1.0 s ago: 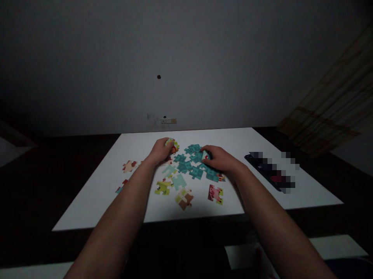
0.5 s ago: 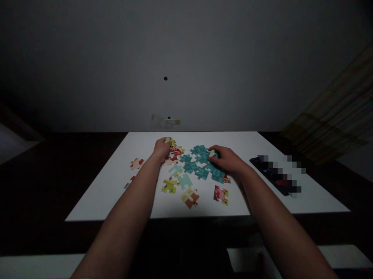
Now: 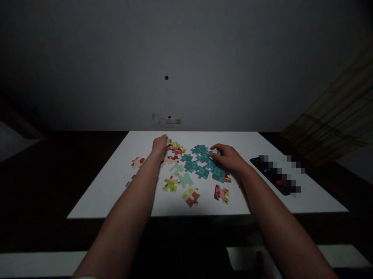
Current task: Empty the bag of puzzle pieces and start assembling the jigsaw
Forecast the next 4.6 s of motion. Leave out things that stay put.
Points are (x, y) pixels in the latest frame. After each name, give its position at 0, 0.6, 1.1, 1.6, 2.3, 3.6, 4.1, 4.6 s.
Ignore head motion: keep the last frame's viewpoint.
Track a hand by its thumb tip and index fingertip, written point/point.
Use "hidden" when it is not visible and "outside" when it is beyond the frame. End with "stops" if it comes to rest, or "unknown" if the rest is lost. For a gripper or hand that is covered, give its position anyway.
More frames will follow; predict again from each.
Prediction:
teal-backed orange patterned puzzle piece: (213, 153) (215, 156) (221, 146) (214, 147) hidden hidden hidden hidden
left hand: (168, 136)/(169, 137) (177, 146)/(179, 141) (186, 164)/(190, 157) (191, 153)/(188, 158) (186, 149)/(187, 150) (199, 160)/(203, 155) (200, 161)/(201, 157) (202, 161)/(201, 158)
right hand: (212, 154)/(210, 150) (215, 152)/(211, 146) (224, 140)/(225, 139) unknown

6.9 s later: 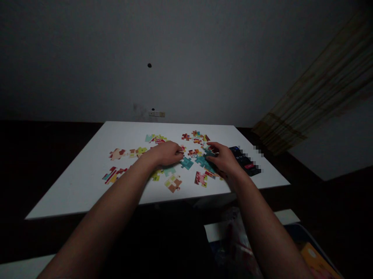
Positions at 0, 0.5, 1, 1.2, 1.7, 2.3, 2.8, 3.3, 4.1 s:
teal-backed yellow puzzle piece: hidden hidden (200, 159) (199, 157) (199, 158) (196, 157) (197, 148) (198, 152) hidden
left hand: (183, 158)/(178, 159) (179, 134)/(178, 131) (180, 158)/(180, 149) (178, 162)/(178, 158) (179, 162)/(185, 157) (177, 158)/(187, 150) (187, 162)/(189, 162) (193, 158)/(193, 155) (192, 167)/(204, 159)
right hand: (208, 157)/(207, 144) (215, 158)/(210, 153) (202, 163)/(203, 159) (201, 162)/(199, 158) (198, 162)/(201, 158) (196, 162)/(197, 156) (200, 149)/(200, 145) (207, 156)/(199, 153) (231, 158)/(227, 156)

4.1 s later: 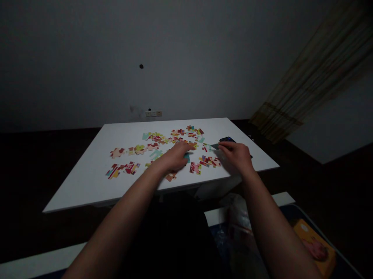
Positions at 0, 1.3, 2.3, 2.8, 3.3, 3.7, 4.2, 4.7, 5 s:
pink and red puzzle piece: (196, 168) (196, 168) (191, 152) (192, 150) hidden hidden hidden hidden hidden
multicolored striped puzzle piece: (112, 171) (112, 171) (112, 171) (112, 171) (112, 171) (112, 171) (177, 157) stops
pink and pale blue puzzle piece: (216, 146) (213, 145) (213, 145) (213, 145) (213, 145) (213, 145) (213, 145) (214, 139) (213, 136)
left hand: (186, 158)/(196, 150) (164, 174)/(163, 161) (159, 163)/(149, 149) (170, 160)/(158, 147) (161, 145)/(155, 134) (166, 148)/(161, 137) (179, 150)/(169, 139) (166, 146)/(162, 134) (181, 151)/(176, 139)
right hand: (221, 147)/(218, 146) (204, 175)/(203, 162) (193, 154)/(197, 144) (195, 152)/(198, 143) (171, 177)/(170, 158) (186, 168)/(190, 152) (189, 159)/(191, 146) (194, 152)/(201, 141) (193, 152)/(200, 141)

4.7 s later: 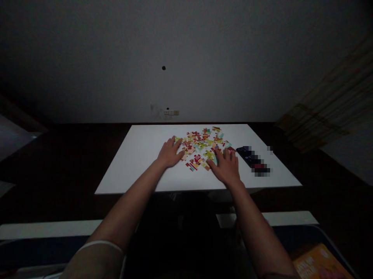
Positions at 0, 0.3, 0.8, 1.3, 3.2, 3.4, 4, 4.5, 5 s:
blue puzzle piece with red and orange bands: hidden hidden hidden hidden hidden (213, 132) (160, 150) stops
left hand: (184, 152)/(181, 139) (198, 158)/(194, 145) (194, 157)/(190, 145) (173, 161)/(177, 155) (196, 163)/(194, 148) (196, 162)/(194, 148) (160, 155)/(162, 151) (158, 152)/(161, 148) (159, 153)/(162, 147)
right hand: (210, 160)/(217, 150) (208, 159)/(216, 149) (213, 158)/(215, 149) (215, 158)/(216, 151) (210, 141)/(208, 136) (212, 135)/(212, 133) (164, 148)/(160, 148) (207, 134)/(203, 134) (202, 157)/(200, 153)

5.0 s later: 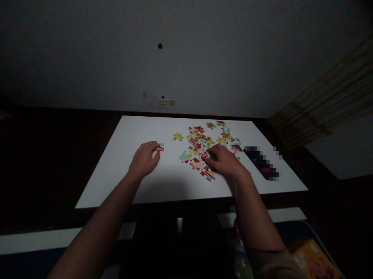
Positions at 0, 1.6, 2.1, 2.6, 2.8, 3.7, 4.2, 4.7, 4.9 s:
red puzzle piece with white lettering: hidden (206, 157) (206, 161) (199, 153) (170, 160) (147, 152) (144, 152) (149, 159) (152, 161)
left hand: (158, 153)/(161, 146) (154, 155)/(156, 143) (154, 156)/(156, 144) (152, 155)/(155, 144) (149, 155)/(152, 143) (146, 148)/(151, 141) (144, 157)/(146, 149) (148, 164)/(151, 155) (154, 169)/(156, 156)
right hand: (210, 159)/(207, 153) (206, 161)/(203, 154) (210, 167)/(204, 158) (201, 158)/(200, 153) (172, 158)/(172, 153) (161, 154)/(158, 148) (160, 154)/(157, 148) (163, 153)/(159, 143) (164, 152)/(159, 143)

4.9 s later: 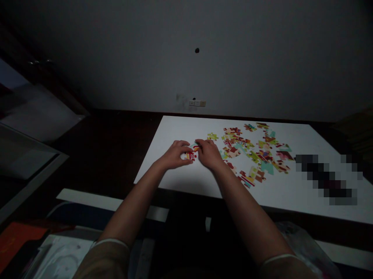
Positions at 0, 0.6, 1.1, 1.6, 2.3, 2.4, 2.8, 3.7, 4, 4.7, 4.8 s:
left hand: (191, 163)/(193, 151) (199, 177)/(198, 161) (201, 176)/(199, 161) (201, 176)/(200, 162) (203, 174)/(199, 158) (202, 172)/(199, 157) (190, 159)/(195, 158) (196, 175)/(197, 164) (196, 175)/(196, 164) (194, 167)/(195, 160) (189, 165)/(189, 162)

